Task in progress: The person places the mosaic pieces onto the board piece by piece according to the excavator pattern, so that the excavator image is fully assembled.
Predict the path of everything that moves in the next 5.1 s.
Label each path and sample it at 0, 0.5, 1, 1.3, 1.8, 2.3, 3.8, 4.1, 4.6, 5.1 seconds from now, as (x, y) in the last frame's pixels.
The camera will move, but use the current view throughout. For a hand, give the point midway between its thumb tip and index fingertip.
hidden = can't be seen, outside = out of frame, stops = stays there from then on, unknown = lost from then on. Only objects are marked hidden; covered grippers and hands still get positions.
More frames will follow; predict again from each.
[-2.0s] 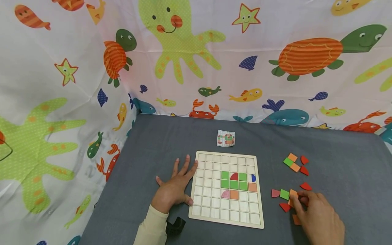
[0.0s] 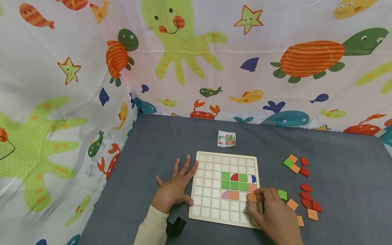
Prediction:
orange square tile: (252, 197) (244, 198) stops
red quarter-circle tile: (274, 194) (274, 194) (274, 194) (274, 194) (274, 194) (274, 194) (273, 193) (274, 192) (273, 190) (266, 193)
right hand: (254, 198) (246, 199) (244, 198) (244, 198) (244, 198) (243, 199) (274, 194) (274, 193) (271, 191) (265, 192)

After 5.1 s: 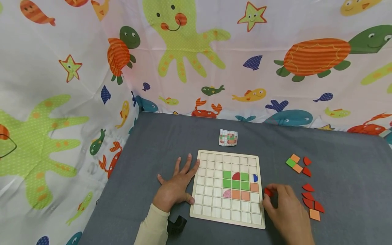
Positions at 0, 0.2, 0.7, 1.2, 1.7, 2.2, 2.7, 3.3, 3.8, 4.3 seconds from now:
red quarter-circle tile: (268, 193) (262, 194) (256, 198) stops
right hand: (267, 192) (261, 195) (254, 199) (253, 199) (252, 199) (253, 200) (262, 196) (294, 196) (308, 201) (307, 203)

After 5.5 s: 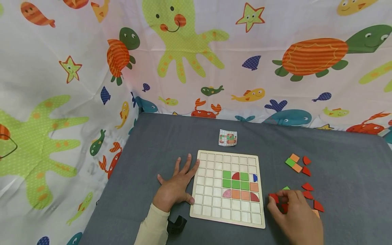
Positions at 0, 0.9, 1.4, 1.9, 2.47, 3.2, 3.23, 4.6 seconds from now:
red quarter-circle tile: (274, 198) (230, 204) (227, 203) stops
right hand: (274, 197) (231, 205) (227, 204) (227, 204) (226, 203) (235, 200) (237, 199) (293, 198)

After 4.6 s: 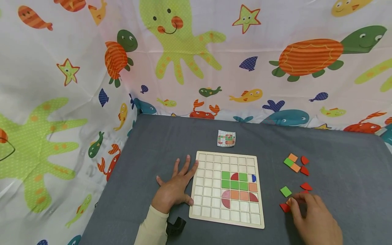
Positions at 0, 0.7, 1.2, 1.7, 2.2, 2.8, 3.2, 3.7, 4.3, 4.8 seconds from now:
orange square tile: (290, 201) (291, 202) (291, 203) (288, 202) (256, 205) (237, 209) (235, 208) (235, 205) stops
right hand: (291, 198) (294, 205) (293, 204) (290, 204) (257, 206) (238, 211) (237, 209) stops

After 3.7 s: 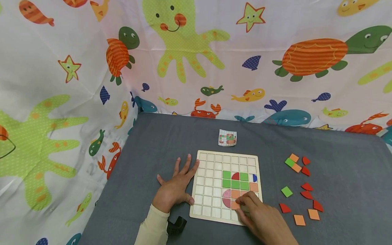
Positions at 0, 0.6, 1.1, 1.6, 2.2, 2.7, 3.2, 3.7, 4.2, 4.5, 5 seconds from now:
orange square tile: (300, 220) (300, 220) (300, 220) (300, 220) (300, 220) (300, 220) (300, 220) (300, 219) (300, 220) (299, 219) (282, 210)
right hand: (236, 207) (236, 206) (238, 208) (236, 208) (250, 203) (275, 201) (296, 207) (297, 217) (297, 218) (298, 217) (284, 210)

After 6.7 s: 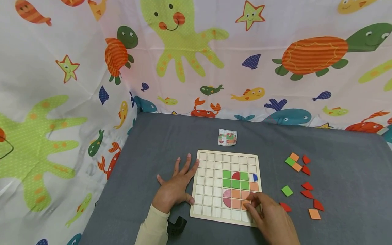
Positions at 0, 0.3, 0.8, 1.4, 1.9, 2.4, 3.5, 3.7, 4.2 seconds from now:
red quarter-circle tile: (286, 207) (286, 207) (286, 207) (286, 207) (284, 206) (288, 208) (274, 203) (270, 203) (259, 204)
right hand: (246, 202) (246, 204) (247, 206) (267, 201) (280, 206) (286, 208) (271, 203) (267, 200) (260, 205)

